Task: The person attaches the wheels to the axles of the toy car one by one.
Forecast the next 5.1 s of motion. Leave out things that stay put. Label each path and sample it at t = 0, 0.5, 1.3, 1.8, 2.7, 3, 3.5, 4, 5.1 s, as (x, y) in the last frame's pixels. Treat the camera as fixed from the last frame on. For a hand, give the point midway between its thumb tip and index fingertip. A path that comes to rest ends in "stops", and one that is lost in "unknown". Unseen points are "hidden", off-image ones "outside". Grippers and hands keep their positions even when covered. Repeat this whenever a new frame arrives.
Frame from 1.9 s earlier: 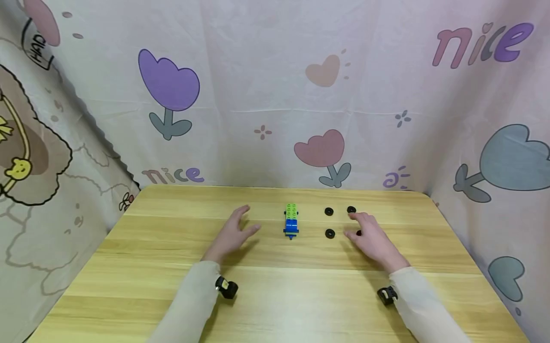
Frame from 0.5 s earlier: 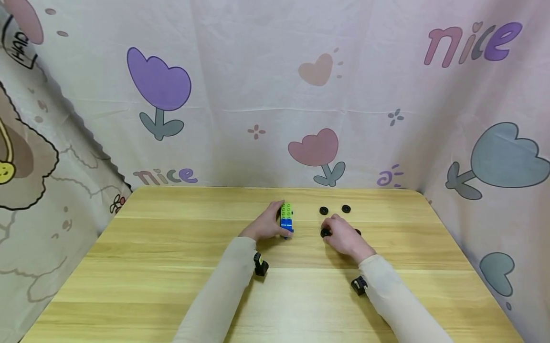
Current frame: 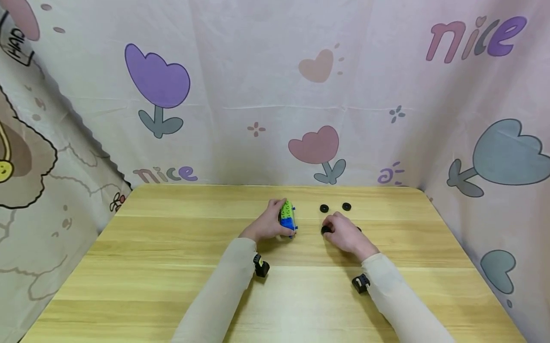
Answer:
green and blue toy brick car: (288, 217) (288, 220) (292, 223) stops
black toy wheel: (326, 230) (325, 223) (318, 224) (312, 228) (301, 239) stops
left hand: (285, 216) (284, 219) (286, 221) (288, 227) (288, 228) (289, 229) (289, 229) (289, 224) (289, 222)
right hand: (320, 232) (318, 225) (311, 227) (304, 231) (294, 243) stops

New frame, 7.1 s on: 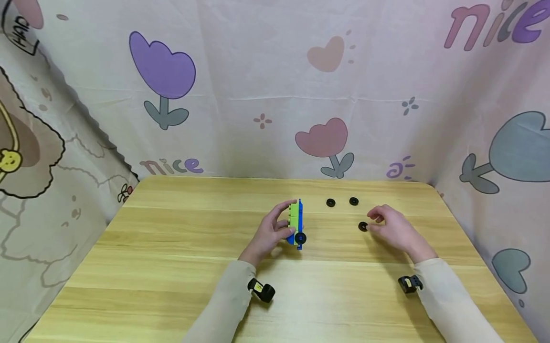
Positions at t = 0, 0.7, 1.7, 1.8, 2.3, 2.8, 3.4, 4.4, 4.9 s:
green and blue toy brick car: (296, 223) (296, 225) (299, 227) (300, 227) (302, 229) stops
black toy wheel: (300, 238) (302, 240) (303, 241) (305, 242) (306, 245) stops
black toy wheel: (363, 227) (364, 225) (357, 223) (356, 222) (343, 224) (330, 221) (319, 220) (310, 219) (309, 220)
left hand: (290, 216) (291, 218) (293, 219) (293, 220) (295, 222) stops
right hand: (364, 223) (360, 226) (354, 225) (353, 225) (339, 226) (325, 224) (313, 223) (305, 222) (304, 223)

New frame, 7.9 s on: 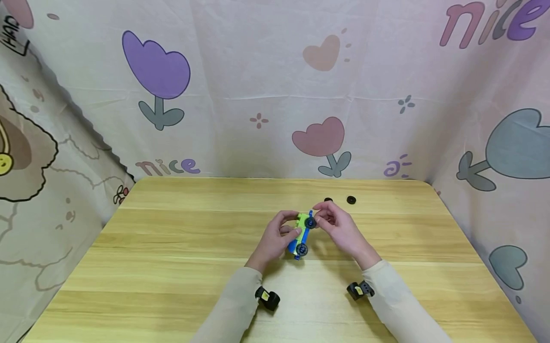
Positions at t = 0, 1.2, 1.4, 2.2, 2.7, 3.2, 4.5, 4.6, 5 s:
green and blue toy brick car: (302, 234) (301, 235) (300, 233) (300, 220) stops
black toy wheel: (302, 250) (292, 251) (288, 246) (286, 229) (288, 228) hidden hidden hidden hidden
black toy wheel: (310, 223) (315, 237) (313, 239) (310, 231) (310, 231) (308, 231) hidden hidden hidden
left hand: (295, 222) (300, 231) (298, 229) (285, 214) (286, 213) (283, 214) (288, 212) stops
right hand: (310, 214) (309, 224) (311, 228) (311, 222) (310, 222) (310, 218) (307, 232) stops

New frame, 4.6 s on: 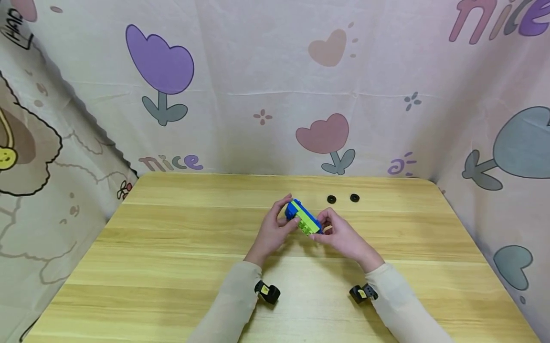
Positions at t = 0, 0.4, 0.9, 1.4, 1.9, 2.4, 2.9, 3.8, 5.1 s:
green and blue toy brick car: (303, 218) (301, 217) (301, 219) (298, 223) (296, 226) (296, 226) (294, 227) (296, 230) (297, 232)
right hand: (309, 231) (306, 231) (305, 234) (301, 238) (299, 242) (299, 243) (314, 225) (331, 197) (327, 203)

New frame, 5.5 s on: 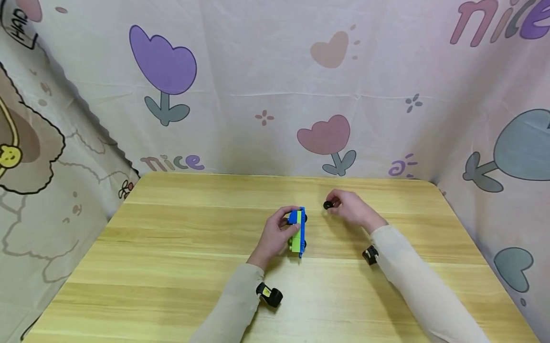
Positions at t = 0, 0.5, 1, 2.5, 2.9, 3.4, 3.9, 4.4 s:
black toy wheel: (328, 205) (326, 209) (325, 212) (314, 219) (310, 218) stops
right hand: (324, 207) (322, 212) (320, 214) (308, 222) (304, 223) stops

